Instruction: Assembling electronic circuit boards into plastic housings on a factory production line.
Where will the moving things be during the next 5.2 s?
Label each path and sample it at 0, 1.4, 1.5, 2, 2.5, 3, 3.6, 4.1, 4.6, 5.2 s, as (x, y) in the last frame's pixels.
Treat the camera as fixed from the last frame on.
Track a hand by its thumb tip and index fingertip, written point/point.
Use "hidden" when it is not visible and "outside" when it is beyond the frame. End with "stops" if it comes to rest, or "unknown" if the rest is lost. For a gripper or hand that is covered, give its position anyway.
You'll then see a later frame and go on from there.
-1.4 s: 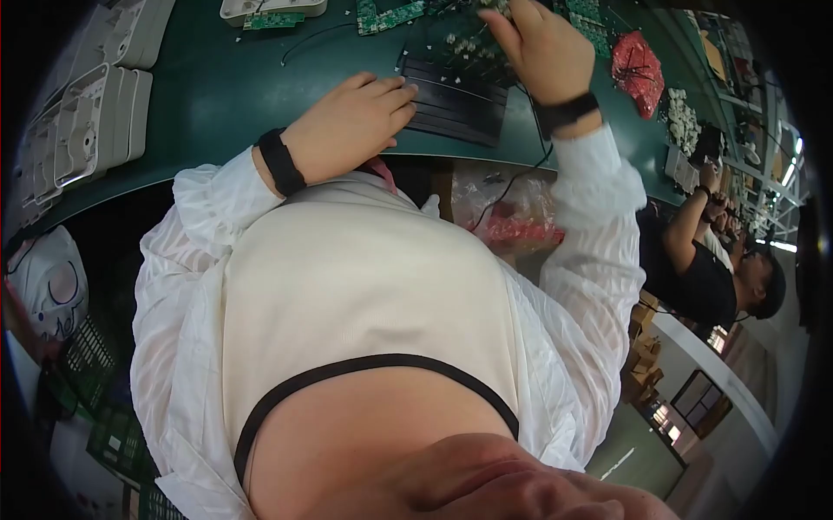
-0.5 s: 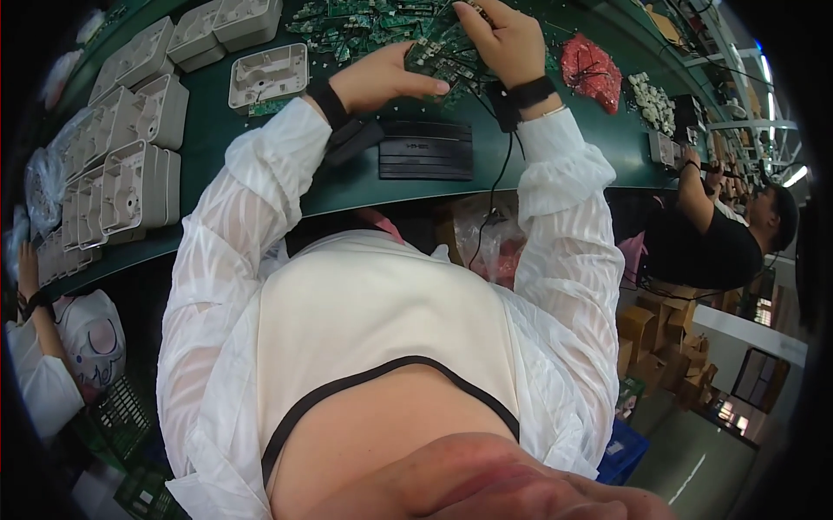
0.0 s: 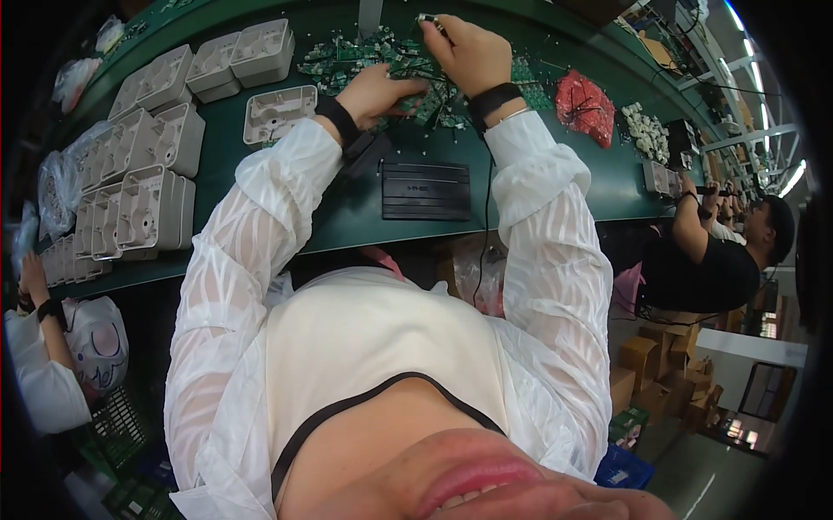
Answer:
black slotted block: (426, 191) (426, 191) (426, 191) (435, 190) (450, 181) (445, 175) (450, 176) (466, 174) (467, 175) (476, 173)
green circuit board panel with wires: (436, 88) (429, 66) (428, 76) hidden hidden hidden hidden hidden hidden hidden
thin green board edge strips: hidden hidden hidden hidden (442, 164) (442, 164) (444, 166) (457, 144) (459, 139) (429, 147)
left hand: (431, 89)/(425, 81) (416, 63)/(399, 56) (407, 65)/(387, 53) (421, 209)/(437, 154) (436, 218)/(433, 143) (425, 196)/(421, 149) (431, 177)/(427, 165) (433, 156)/(433, 142) (432, 154)/(440, 145) (435, 159)/(428, 142)
right hand: (420, 29)/(433, 24) (459, 29)/(454, 44) (449, 39)/(452, 50) (482, 197)/(488, 180) (465, 186)/(471, 163) (448, 181)/(458, 152) (454, 183)/(464, 154) (478, 183)/(491, 153) (477, 184)/(488, 153) (507, 176)/(515, 150)

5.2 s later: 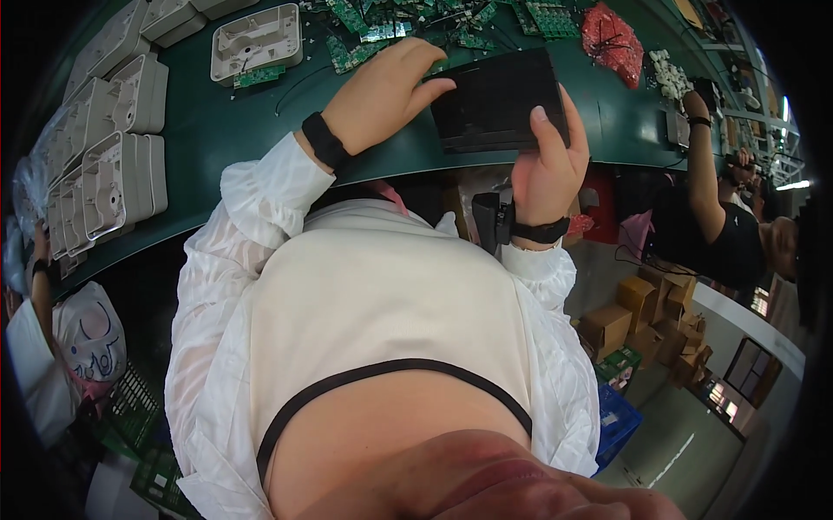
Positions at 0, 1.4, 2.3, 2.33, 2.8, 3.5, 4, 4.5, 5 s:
black slotted block: (497, 101) (451, 127) (456, 125) (454, 125) (456, 127) (460, 136) stops
green circuit board panel with wires: (547, 13) (548, 2) (552, 103) (539, 110) (476, 114) (486, 85) (556, 58) (471, 82) (471, 140)
thin green board edge strips: (440, 68) (410, 148) (432, 151) (429, 152) (427, 186) (437, 189) (418, 140) (394, 82) (407, 114)
left hand: (449, 84)/(441, 63) (409, 141)/(413, 119) (416, 163)/(429, 123) (415, 164)/(427, 126) (400, 171)/(420, 146) (413, 171)/(427, 146) (443, 133)/(446, 98) (440, 111)/(440, 90) (434, 159)/(438, 134)
right hand: (539, 111)/(548, 81) (565, 21)/(560, 25) (605, 99)/(598, 84) (592, 99)/(586, 84) (515, 108)/(509, 95) (491, 49)/(496, 44) (607, 88)/(594, 65) (525, 108)/(507, 84) (498, 99)/(485, 81)

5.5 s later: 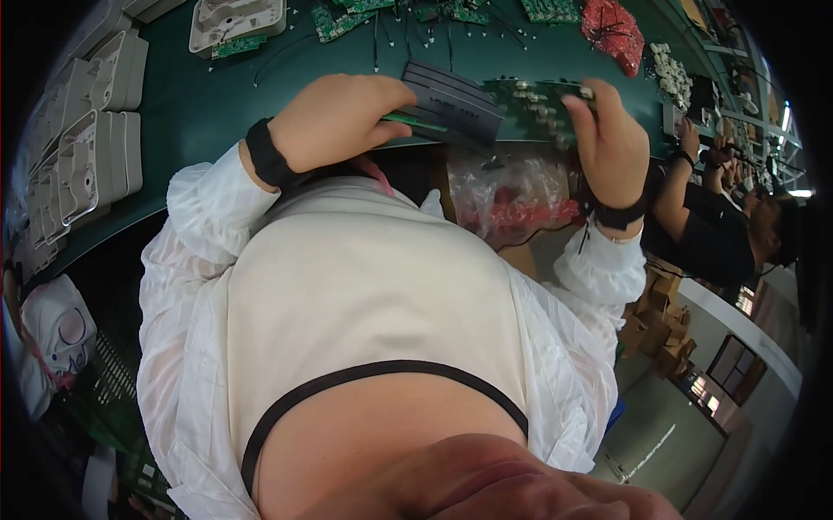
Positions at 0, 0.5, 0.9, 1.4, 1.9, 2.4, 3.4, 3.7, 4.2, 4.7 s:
green circuit board panel with wires: (536, 109) (486, 98) (485, 95) (455, 82) (482, 49) outside outside hidden hidden hidden
thin green board edge strips: (406, 120) (411, 148) (409, 153) (410, 156) (418, 152) hidden hidden hidden hidden (447, 105)
left hand: (401, 135)/(414, 105) (390, 140)/(403, 121) (379, 141)/(405, 119) (380, 132)/(401, 121) (388, 137)/(403, 119) outside outside outside outside (423, 136)/(457, 79)
right hand: (557, 98)/(572, 84) (505, 92)/(527, 81) (505, 86)/(526, 76) (459, 82)/(486, 68) (500, 1)/(517, 5) outside outside outside outside (484, 143)/(480, 151)

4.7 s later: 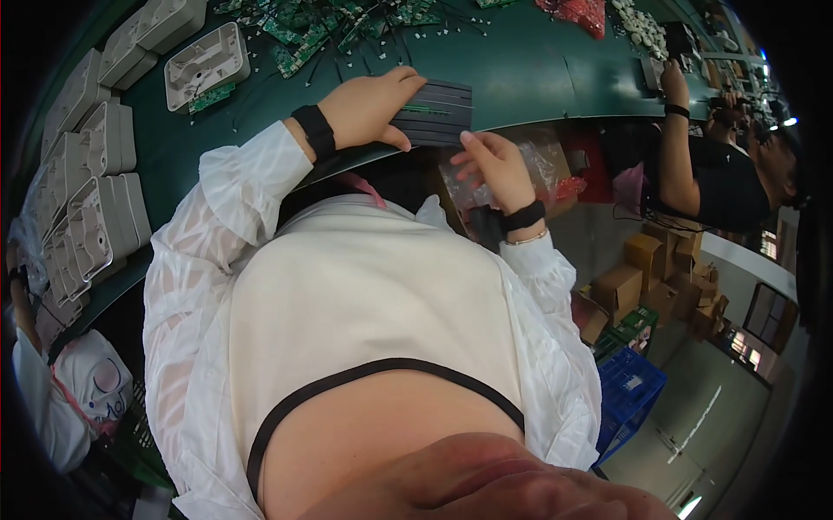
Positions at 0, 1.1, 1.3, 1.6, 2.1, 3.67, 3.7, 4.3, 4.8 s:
black slotted block: (429, 113) (433, 82) (442, 82) (445, 84) (435, 91) (408, 98) stops
thin green board edge strips: (419, 109) (355, 73) (354, 77) (367, 74) (398, 84) (327, 92) (326, 93) (375, 118) (385, 133)
left hand: (403, 144)/(422, 82) (369, 104)/(361, 73) (364, 101)/(359, 84) (378, 82)/(371, 72) (388, 85)/(386, 78) (332, 107)/(346, 110) (331, 108)/(346, 111) (368, 126)/(377, 102) (379, 147)/(379, 98)
right hand: (463, 138)/(463, 146) (479, 97)/(486, 88) (490, 99)/(495, 92) (483, 107)/(495, 98) (467, 113)/(484, 100) (474, 76)/(482, 81) (483, 56)/(489, 63) outside outside

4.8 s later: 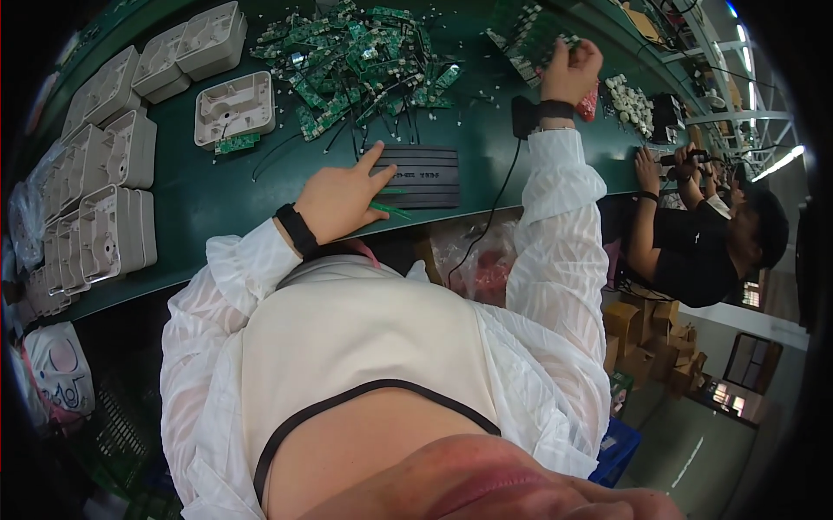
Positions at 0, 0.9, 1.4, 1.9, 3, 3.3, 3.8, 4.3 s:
green circuit board panel with wires: (532, 39) (429, 179) (402, 170) (435, 133) (402, 207) (410, 226) (442, 177) (405, 169)
thin green board edge strips: (388, 204) (389, 229) (393, 233) (399, 234) (379, 157) (403, 184) (322, 218) (404, 251)
left hand: (381, 216)/(388, 171) (366, 220)/(377, 193) (362, 212)/(379, 192) (367, 212)/(381, 192) (399, 188)/(404, 148) (416, 221)/(425, 179) (341, 198)/(347, 176) (392, 241)/(400, 223)
right hand: (556, 40)/(574, 41) (478, 162)/(476, 140) (445, 152)/(437, 136) (453, 88)/(459, 82) (457, 156)/(438, 130) (440, 180)/(444, 168) (471, 148)/(488, 134) (424, 145)/(436, 121)

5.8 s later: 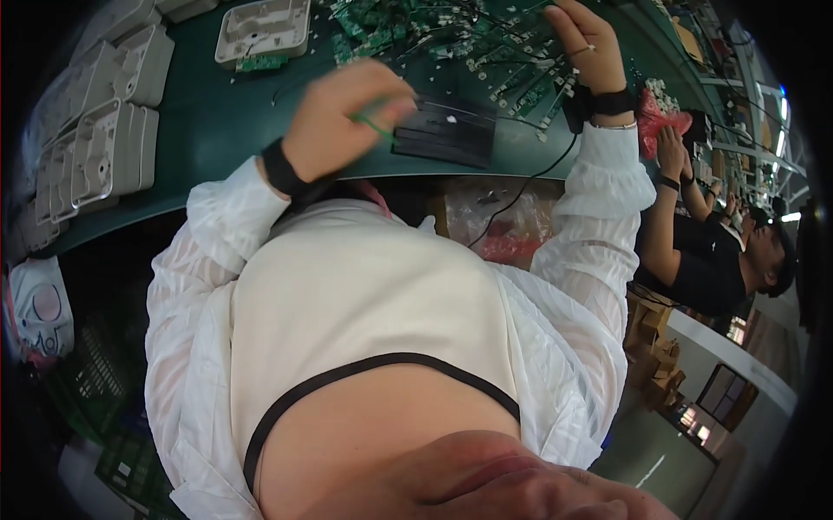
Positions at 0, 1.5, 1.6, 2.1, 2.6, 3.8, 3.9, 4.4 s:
black slotted block: (445, 130) (445, 130) (445, 130) (445, 130) (447, 131) (447, 155) stops
green circuit board panel with wires: (523, 62) (470, 3) hidden hidden hidden hidden hidden hidden
green circuit board panel with wires: (563, 45) (563, 45) (563, 45) (543, 27) (631, 64) (462, 122) (472, 122) (468, 98)
thin green board edge strips: (372, 120) hidden hidden (445, 74) (416, 146) (406, 205) stops
left hand: (395, 108)/(405, 90) outside outside (449, 52)/(450, 20) (394, 151)/(414, 116) (377, 177)/(406, 157) stops
right hand: (542, 11)/(545, 20) outside outside (552, 36)/(577, 51) (649, 93)/(650, 90) (495, 115)/(483, 91) (500, 117)/(488, 94) (484, 58)/(493, 47)

